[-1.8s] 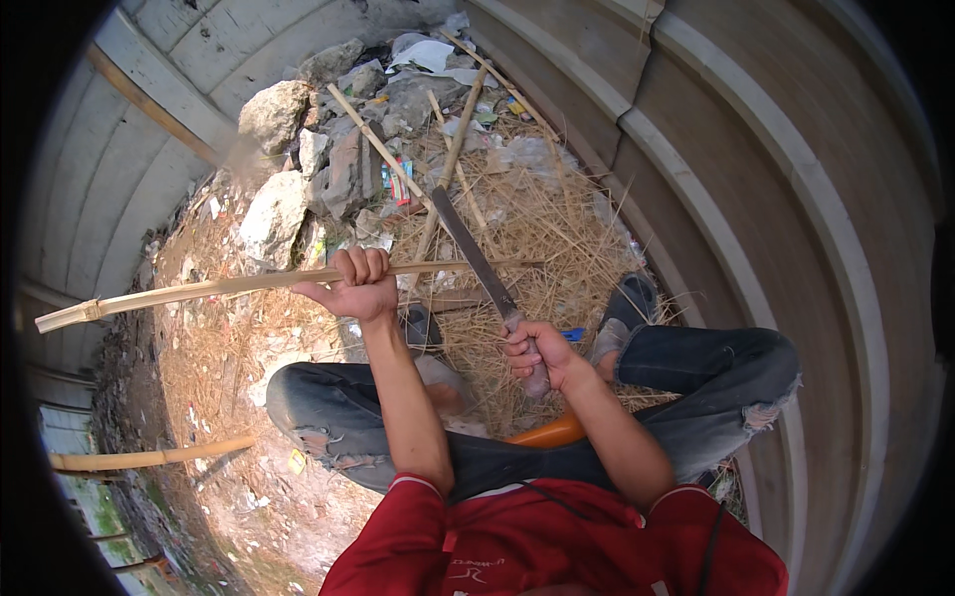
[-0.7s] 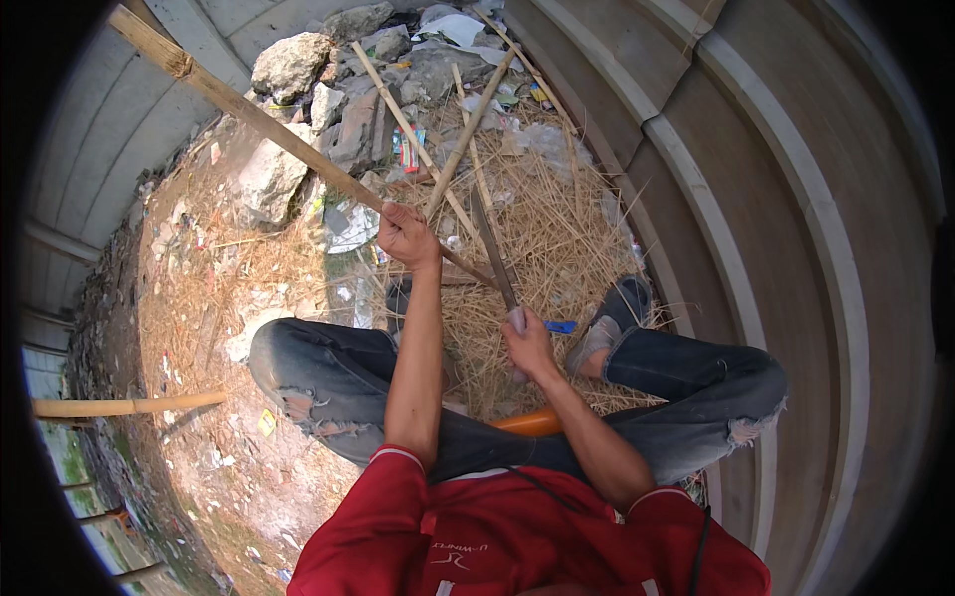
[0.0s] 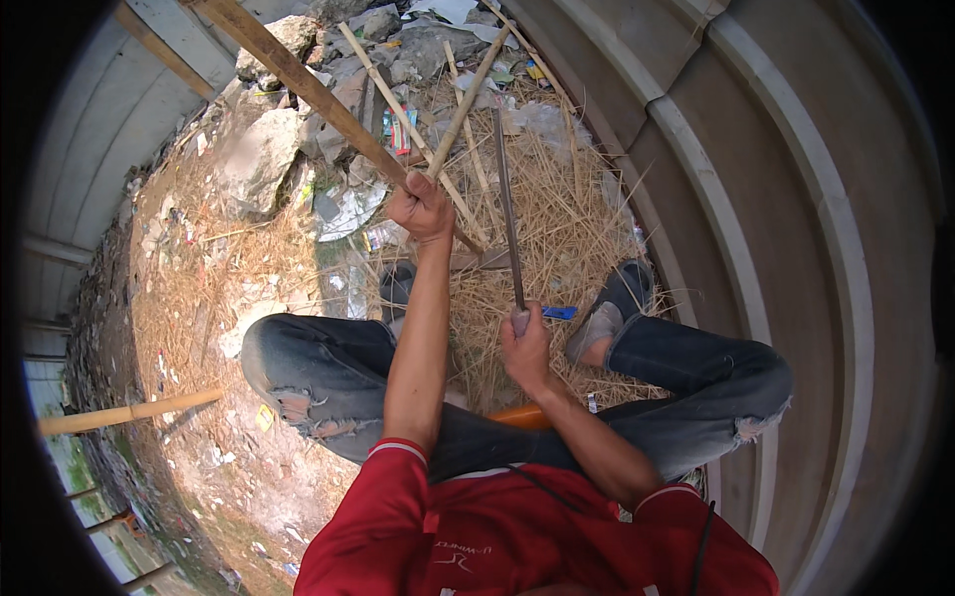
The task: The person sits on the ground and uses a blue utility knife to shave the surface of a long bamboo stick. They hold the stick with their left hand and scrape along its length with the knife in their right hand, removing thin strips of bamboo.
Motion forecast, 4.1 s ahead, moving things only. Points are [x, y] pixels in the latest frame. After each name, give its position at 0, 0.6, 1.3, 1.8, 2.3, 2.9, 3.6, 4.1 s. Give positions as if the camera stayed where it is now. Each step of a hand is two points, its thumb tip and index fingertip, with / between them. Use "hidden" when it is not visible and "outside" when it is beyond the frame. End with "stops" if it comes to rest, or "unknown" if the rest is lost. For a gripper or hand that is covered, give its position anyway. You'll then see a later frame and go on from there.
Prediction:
long flat bamboo stick: [366, 145] [384, 144] [382, 140] [383, 142] [380, 139] [342, 168] [371, 158] [369, 147]
machete: [512, 238] [561, 228] [495, 280] [504, 250] [500, 280] [489, 292] stops
left hand: [414, 172]/[427, 190] [406, 174]/[429, 195] [412, 170]/[436, 188] [411, 168]/[433, 188] [409, 176]/[431, 194] [379, 186]/[396, 189] [410, 194]/[440, 195] [397, 176]/[432, 197]
right hand: [508, 321]/[514, 316] [514, 311]/[517, 304] [497, 334]/[503, 335] [505, 320]/[509, 316] [503, 334]/[504, 340] [502, 341]/[502, 345] [495, 341]/[502, 347] [496, 334]/[503, 339]

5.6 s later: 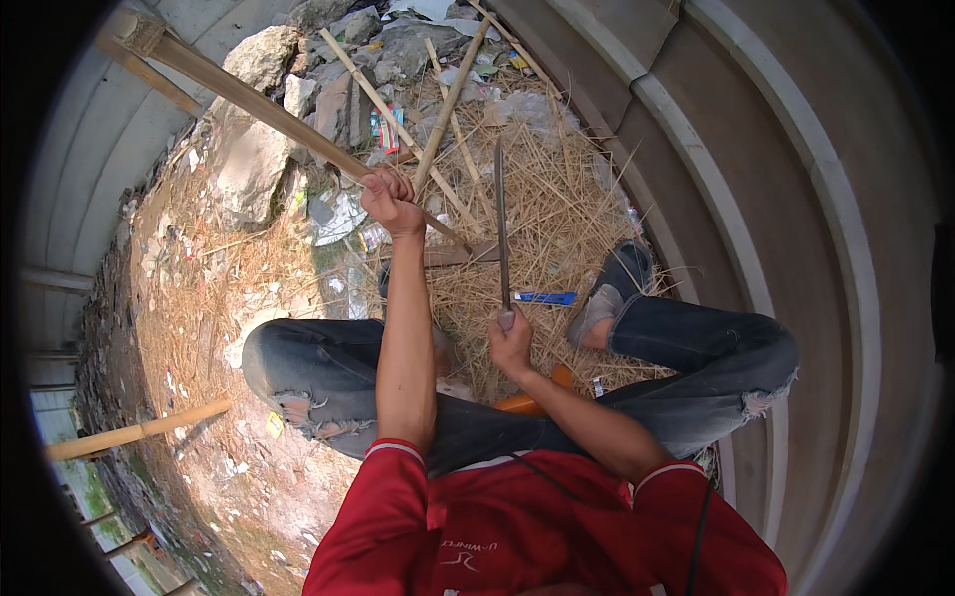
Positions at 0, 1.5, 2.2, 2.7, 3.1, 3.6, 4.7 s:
long flat bamboo stick: [343, 161] [371, 260] [418, 264] [443, 311] [477, 295] [482, 276] [483, 319]
machete: [503, 250] [528, 191] stops
blue utility knife: [545, 298] [545, 287] [582, 266] [604, 190] [565, 193] [529, 207] [506, 245]
left hand: [355, 179]/[387, 198] [348, 257]/[360, 236] [376, 309]/[393, 283] [394, 347]/[424, 315] [428, 349]/[462, 320] [483, 221]/[482, 208] [522, 250]/[502, 240]
right hand: [494, 317]/[498, 323] [541, 295]/[543, 272] [580, 235]/[591, 224] [602, 180]/[599, 188] [551, 178]/[537, 178] [506, 211]/[497, 192] [560, 193]/[578, 177]

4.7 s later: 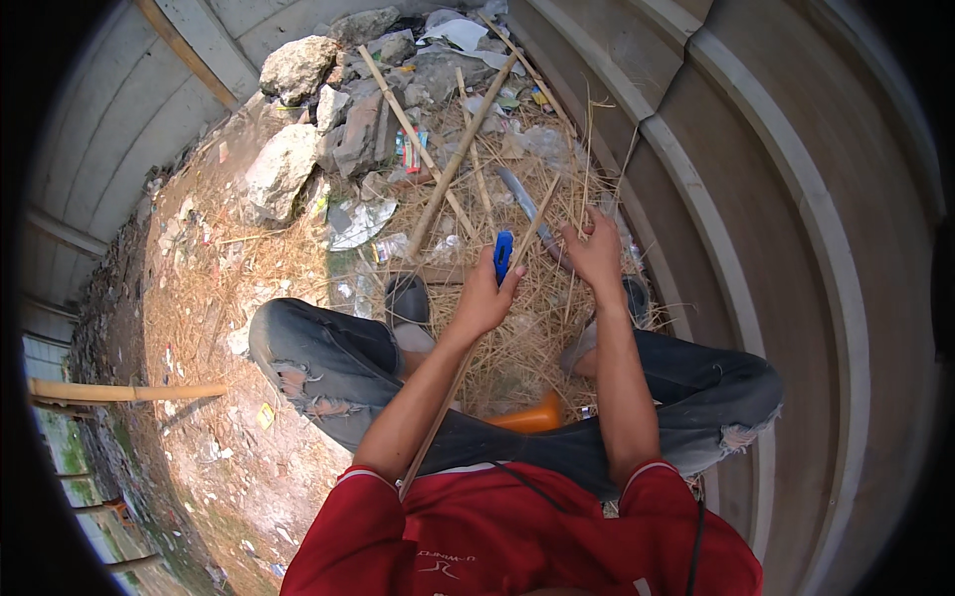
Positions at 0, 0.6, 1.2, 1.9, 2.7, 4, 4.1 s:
long flat bamboo stick: [477, 331] [473, 319] [471, 318] [469, 320] [472, 305] [507, 315] [514, 316]
blue utility knife: [501, 258] [495, 260] [495, 254] [504, 259] [576, 217] [613, 168] [631, 161]
left hand: [520, 269]/[503, 259] [502, 271]/[487, 263] [496, 269]/[482, 265] [499, 274]/[490, 267] [506, 258]/[490, 237] [530, 276]/[546, 264] [535, 281]/[550, 266]
right hand: [560, 220]/[579, 207] [511, 240]/[518, 243] [546, 225]/[555, 203] [550, 213]/[553, 216] [576, 195]/[570, 196] [586, 159]/[584, 171] [597, 153]/[594, 164]

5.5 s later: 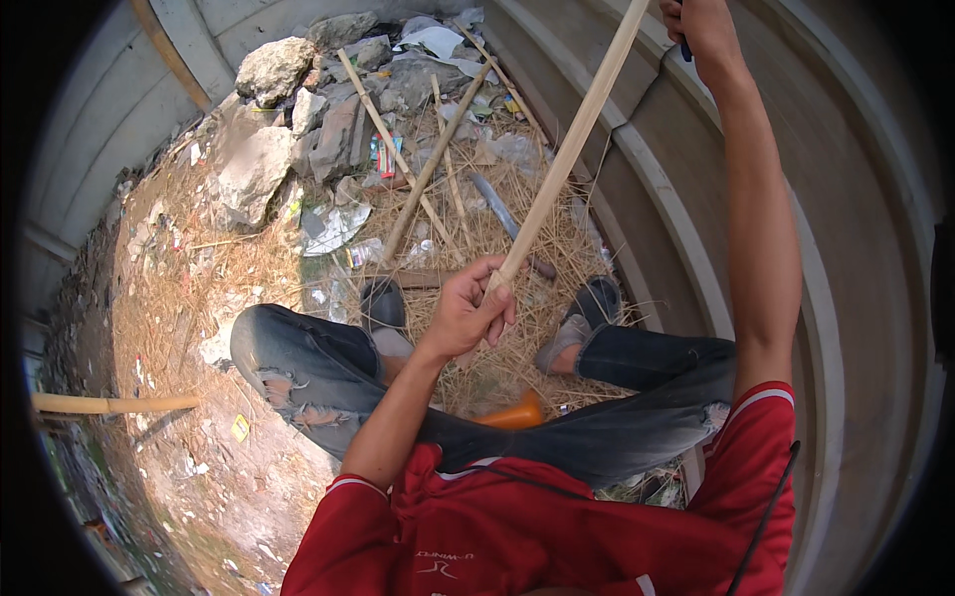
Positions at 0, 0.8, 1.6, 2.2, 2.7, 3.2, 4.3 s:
long flat bamboo stick: [567, 156] [503, 151] [520, 204] [589, 232] [458, 236] [478, 212] [482, 234]
blue utility knife: [685, 37] [523, 257] [581, 76] [613, 128] [584, 157] [498, 313] [525, 180]
left hand: [507, 287]/[516, 259] [492, 262]/[496, 235] [488, 380]/[499, 355] [468, 440]/[485, 409] [445, 377]/[457, 350] [473, 343]/[479, 298] [456, 401]/[462, 349]
right hand: outside [509, 270]/[540, 273] [563, 72]/[592, 98] [595, 127]/[619, 153] [566, 156]/[593, 186] [479, 321]/[510, 321] [504, 183]/[535, 199]

